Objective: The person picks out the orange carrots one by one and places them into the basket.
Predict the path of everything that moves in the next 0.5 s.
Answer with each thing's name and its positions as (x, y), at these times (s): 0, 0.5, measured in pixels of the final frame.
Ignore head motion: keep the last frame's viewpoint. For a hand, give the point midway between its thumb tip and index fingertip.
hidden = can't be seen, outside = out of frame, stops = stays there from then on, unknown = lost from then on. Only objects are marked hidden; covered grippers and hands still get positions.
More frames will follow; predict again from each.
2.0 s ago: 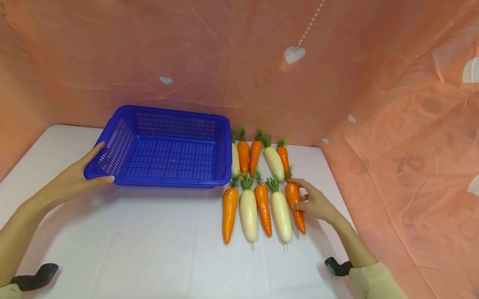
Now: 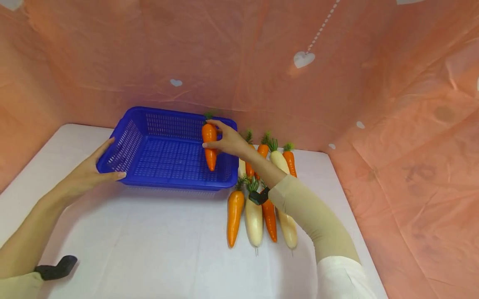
orange carrot: (210, 145) (180, 144)
right hand: (202, 133) (173, 133)

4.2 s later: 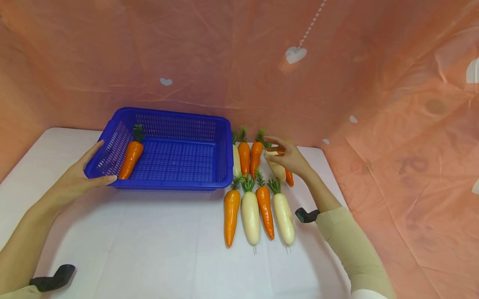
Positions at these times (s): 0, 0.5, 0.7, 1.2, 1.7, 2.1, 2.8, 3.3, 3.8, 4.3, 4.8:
orange carrot: (288, 173) (288, 173) (288, 173) (286, 164) (288, 161) (287, 157) (256, 142) (224, 140) (191, 144) (164, 148) (148, 157)
right hand: (262, 147) (282, 152) (284, 153) (282, 155) (283, 154) (284, 148) (251, 137) (217, 131) (183, 133) (155, 137) (138, 148)

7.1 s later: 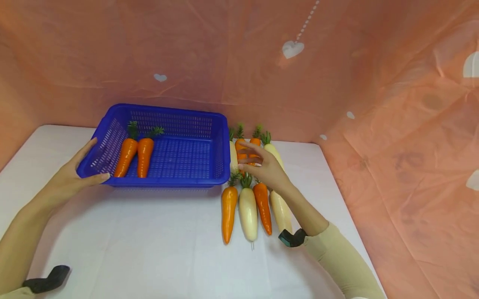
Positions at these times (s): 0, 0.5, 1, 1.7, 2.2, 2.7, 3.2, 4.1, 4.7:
orange carrot: (263, 207) (263, 207) (263, 207) (261, 206) (260, 193) (244, 169) (215, 154) (169, 152) (159, 156)
right hand: (236, 155) (255, 177) (258, 191) (253, 193) (254, 179) (238, 156) (209, 139) (162, 141) (152, 148)

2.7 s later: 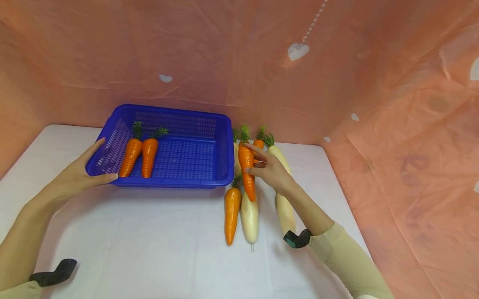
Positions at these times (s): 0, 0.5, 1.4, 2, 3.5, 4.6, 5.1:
orange carrot: (247, 170) (219, 155) (173, 153) (163, 156) stops
orange carrot: (259, 145) (259, 145) (259, 145) (259, 145) (259, 145) (259, 145) (255, 155)
right hand: (241, 157) (213, 140) (166, 141) (157, 148) (209, 133) (254, 142) (252, 146)

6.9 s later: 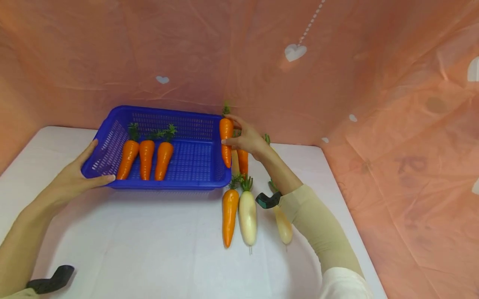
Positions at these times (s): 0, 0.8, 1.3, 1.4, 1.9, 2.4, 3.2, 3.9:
orange carrot: (226, 140) (186, 155) (176, 160) stops
right hand: (220, 129) (178, 144) (169, 150) (168, 150) (171, 150) (190, 130) (234, 132) (242, 147)

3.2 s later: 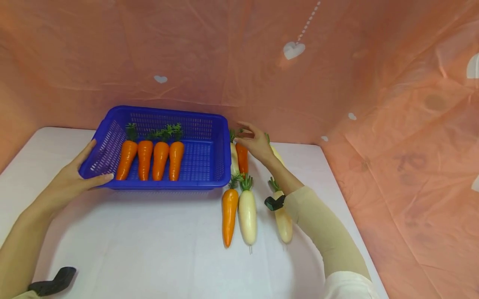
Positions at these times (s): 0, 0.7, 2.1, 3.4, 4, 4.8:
orange carrot: (242, 158) (242, 155) (247, 149) (199, 147) (190, 155) (190, 159)
right hand: (233, 131) (241, 146) (241, 139) (193, 136) (183, 144) (185, 143)

